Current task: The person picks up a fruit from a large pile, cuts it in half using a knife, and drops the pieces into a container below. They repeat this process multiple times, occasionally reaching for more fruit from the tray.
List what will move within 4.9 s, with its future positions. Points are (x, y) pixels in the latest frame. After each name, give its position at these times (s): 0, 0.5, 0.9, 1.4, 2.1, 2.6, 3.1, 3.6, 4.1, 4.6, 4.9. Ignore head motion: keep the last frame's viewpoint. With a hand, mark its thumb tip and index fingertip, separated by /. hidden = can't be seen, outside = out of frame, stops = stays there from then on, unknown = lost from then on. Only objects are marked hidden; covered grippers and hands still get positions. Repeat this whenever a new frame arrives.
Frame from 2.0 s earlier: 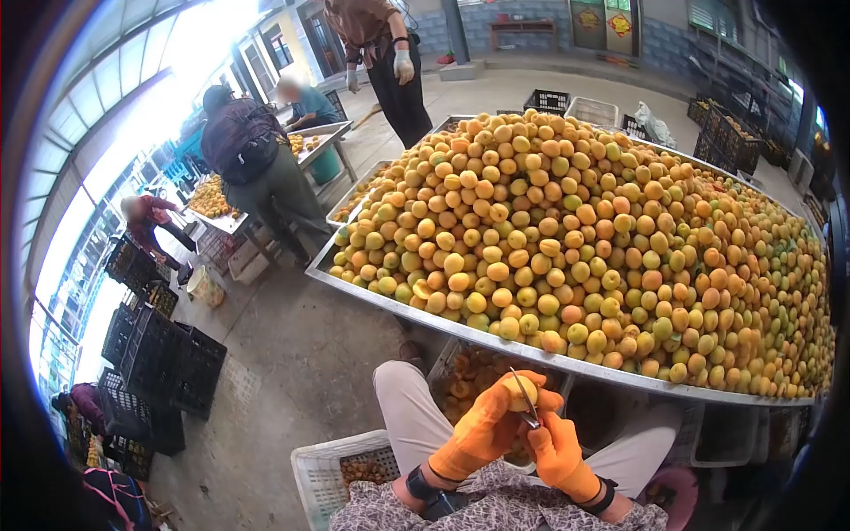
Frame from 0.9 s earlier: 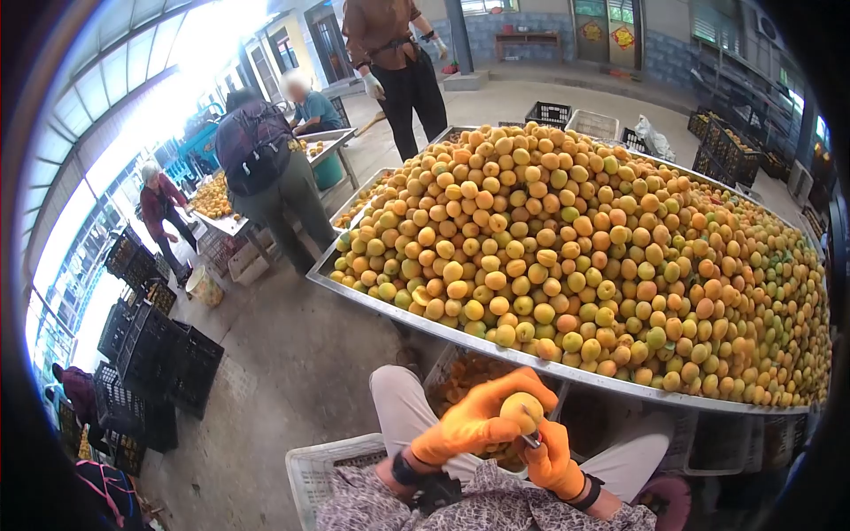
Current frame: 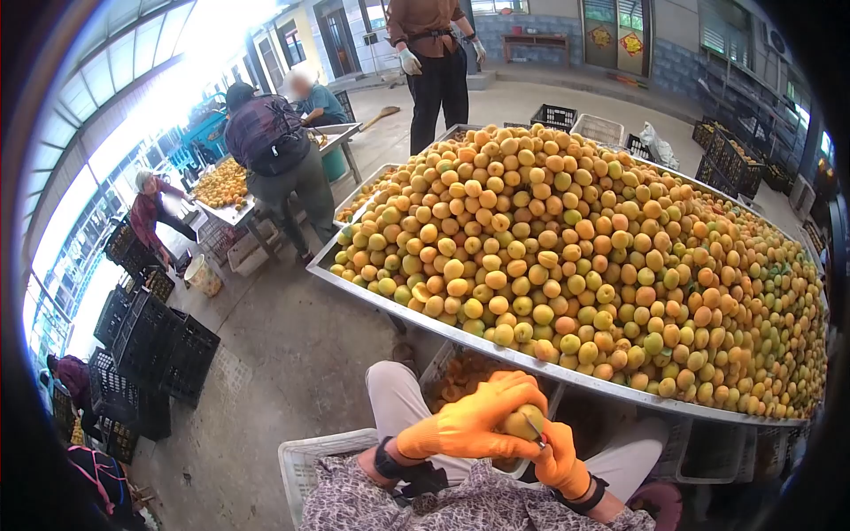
curved knife with red handle: (539, 434) (524, 420) (543, 412) (508, 416) (522, 387) (568, 368) (526, 388) (591, 386) (559, 404) (614, 435) (583, 438)
yellow-green apricot: (522, 422) (501, 393) (509, 401) (500, 406) (512, 398) (512, 394) (507, 402) (484, 405) (510, 419) (535, 432) (530, 432)
left hand: (531, 464)/(542, 407) (515, 425)/(515, 391) (503, 392)/(520, 365) (511, 387)/(531, 392) (510, 384)/(513, 375) (464, 360)/(494, 383) (507, 400)/(507, 401) (506, 407)/(505, 412) (547, 468)/(545, 456) (526, 380)/(547, 434) (516, 384)/(535, 431)
right hand: (526, 446)/(521, 439) (521, 435)/(523, 436) (513, 427)/(530, 390) (503, 435)/(509, 397) (504, 415)/(509, 391) (575, 386)/(524, 385) (507, 416)/(508, 391) (560, 403)/(574, 377) (539, 418)/(560, 381) (575, 434)/(581, 418) (542, 447)/(554, 426)

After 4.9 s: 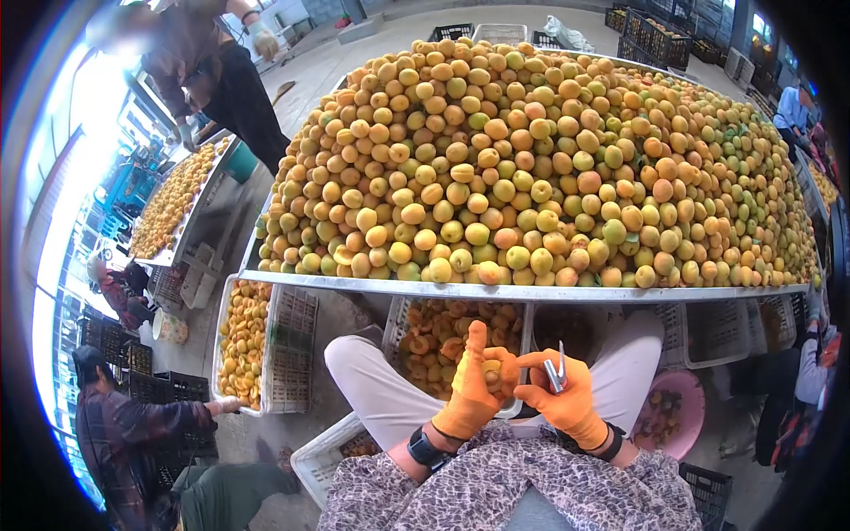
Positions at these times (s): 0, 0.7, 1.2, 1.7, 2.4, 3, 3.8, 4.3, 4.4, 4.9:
curved knife with red handle: (558, 369) (480, 398) (598, 320) (566, 320) (461, 341) (441, 324) (449, 330) (467, 366) (465, 374) (468, 379)
orange-yellow apricot: (489, 272) (489, 272) (489, 272) (494, 266) (413, 343) (419, 366) (422, 374) (429, 357) (423, 362) (430, 373)
left hand: (460, 327)/(501, 373) (482, 361)/(512, 381) (448, 319)/(439, 311) (501, 271)/(490, 248) (375, 335)/(439, 335) (412, 368)/(430, 368) (407, 363)/(436, 373) (396, 354)/(445, 339) (389, 360)/(443, 341) (391, 378)/(459, 360)
right hand: (513, 391)/(518, 365) (497, 413)/(493, 392) (578, 330)/(597, 320) (560, 343)/(563, 337) (464, 373)/(466, 363) (448, 365)/(445, 354) (437, 377)/(439, 365) (476, 395)/(479, 402) (473, 397)/(475, 404) (467, 402)/(463, 391)

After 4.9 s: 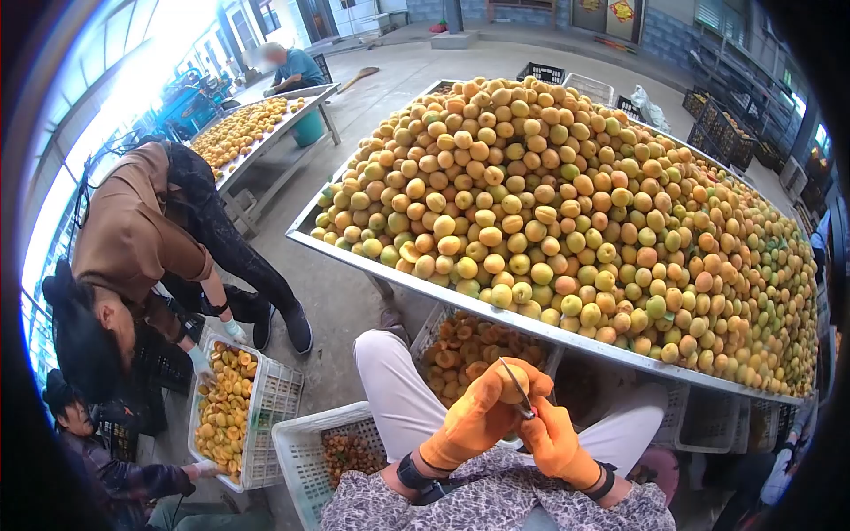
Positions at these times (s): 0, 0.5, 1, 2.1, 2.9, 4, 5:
curved knife with red handle: (523, 400) (544, 431) (545, 418) (541, 415) (553, 383) (600, 345) (537, 368)
orange-yellow apricot: (511, 385) (529, 414) (526, 399) (536, 408) (533, 388) (541, 378) (510, 397)
left hand: (482, 381)/(534, 379) (516, 438)/(560, 394) (534, 448)/(550, 384) (559, 446)/(558, 400) (554, 397)/(552, 353) (504, 339)/(532, 362) (516, 393)/(514, 390)
right hand: (519, 420)/(514, 410) (531, 435)/(509, 413) (540, 428)/(536, 424) (544, 433)/(529, 421) (528, 411)/(538, 360) (590, 374)/(559, 358) (511, 406)/(516, 391)

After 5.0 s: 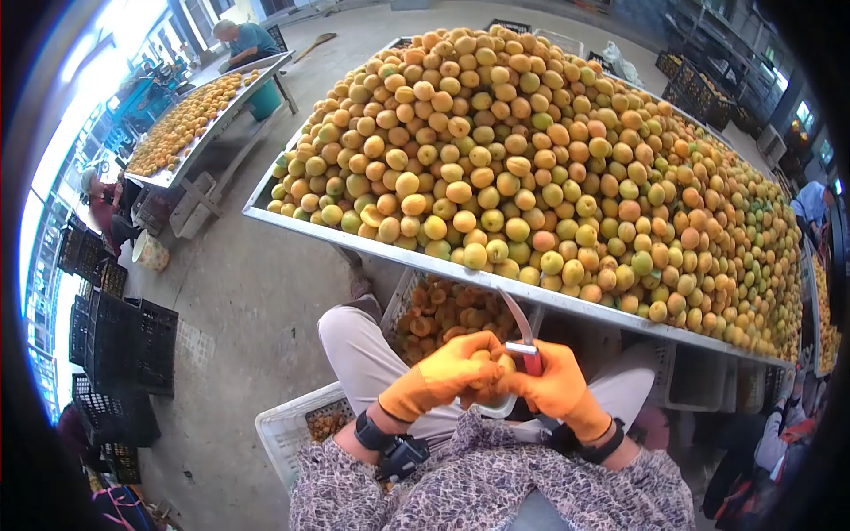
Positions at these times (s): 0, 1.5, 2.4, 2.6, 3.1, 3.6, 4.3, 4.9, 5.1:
curved knife with red handle: (523, 339) (625, 335) (639, 265) (591, 288) (565, 328) (561, 353) (568, 376) (575, 385) (594, 399)
yellow apricot: hidden (519, 239) (553, 202) (549, 252) (547, 303) (554, 335) (576, 359) (587, 368) (619, 383)
left hand: (502, 369)/(499, 364) (525, 245)/(527, 230) (537, 189)/(558, 185) (548, 256)/(552, 229) (540, 311)/(558, 282) (551, 352)/(562, 313) (586, 389)/(590, 326) (606, 407)/(605, 352) (638, 405)/(633, 380)
right hand: (498, 384)/(501, 365) (604, 354)/(606, 344) (641, 285)/(621, 303) (599, 309)/(579, 328) (571, 354)/(568, 361) (550, 374)/(553, 361) (556, 395)/(546, 369) (561, 401)/(555, 364) (573, 410)/(573, 366)

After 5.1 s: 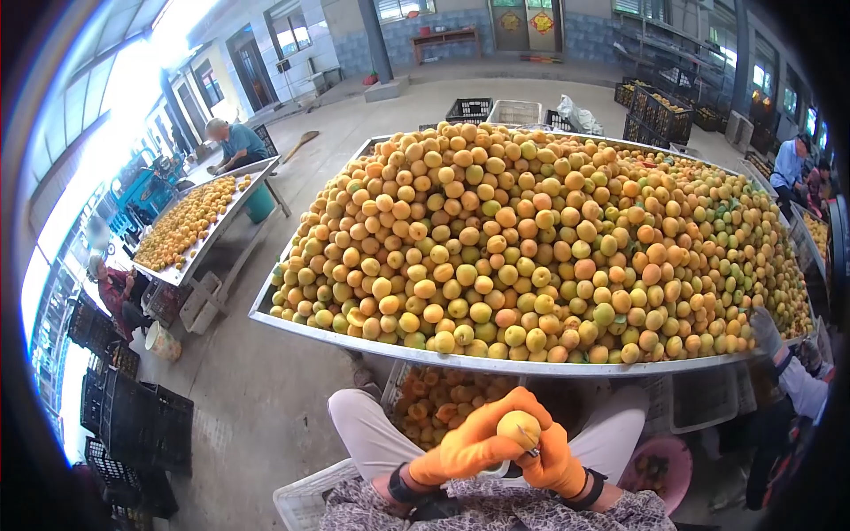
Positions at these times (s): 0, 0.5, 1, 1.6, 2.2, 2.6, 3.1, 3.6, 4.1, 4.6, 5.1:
curved knife with red handle: (530, 446) (534, 439) (508, 419) (516, 429) (513, 392) (546, 393) (543, 412) (542, 416) (558, 405) (615, 389) (588, 398)
yellow apricot: (518, 430) (515, 425) (479, 399) (499, 440) (497, 418) (520, 420) (521, 433) (527, 437) (541, 419) (596, 402) (620, 400)
left hand: (525, 445)/(544, 427) (532, 449)/(536, 420) (498, 420)/(482, 385) (485, 416)/(518, 416) (488, 412)/(494, 403) (489, 410)/(503, 421) (517, 428)/(511, 432) (526, 445)/(526, 435) (534, 422)/(531, 423) (575, 402)/(574, 405) (584, 404)/(584, 403)
right hand: (512, 457)/(505, 421) (514, 446)/(517, 438) (502, 437)/(518, 432) (498, 458)/(502, 426) (507, 412)/(497, 409) (530, 425)/(514, 404) (515, 447)/(513, 423) (522, 453)/(521, 429) (537, 431)/(538, 409) (598, 408)/(595, 390) (577, 417)/(587, 395)

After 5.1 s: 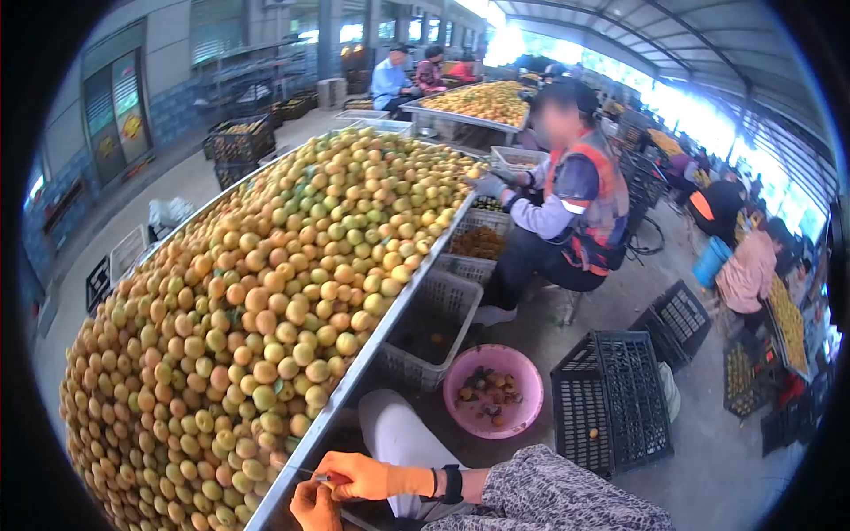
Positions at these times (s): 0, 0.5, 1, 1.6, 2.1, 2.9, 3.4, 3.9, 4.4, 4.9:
curved knife with red handle: (320, 477) (363, 406) (305, 511) (286, 486) (314, 496) outside outside outside outside outside
yellow apricot: (339, 452) (353, 429) hidden hidden hidden hidden hidden hidden hidden hidden
orange apricot: hidden hidden hidden hidden (154, 430) outside outside outside outside outside
left hand: (324, 482)/(325, 479) (310, 459)/(304, 452) (306, 516)/(324, 512) (177, 510)/(170, 502) (166, 431)/(153, 420) outside/(215, 529) outside outside outside outside
right hand: (334, 495)/(317, 476) (351, 425)/(348, 415) (317, 530)/(298, 506) (302, 508)/(288, 500) (334, 514)/(304, 502) outside outside outside outside outside

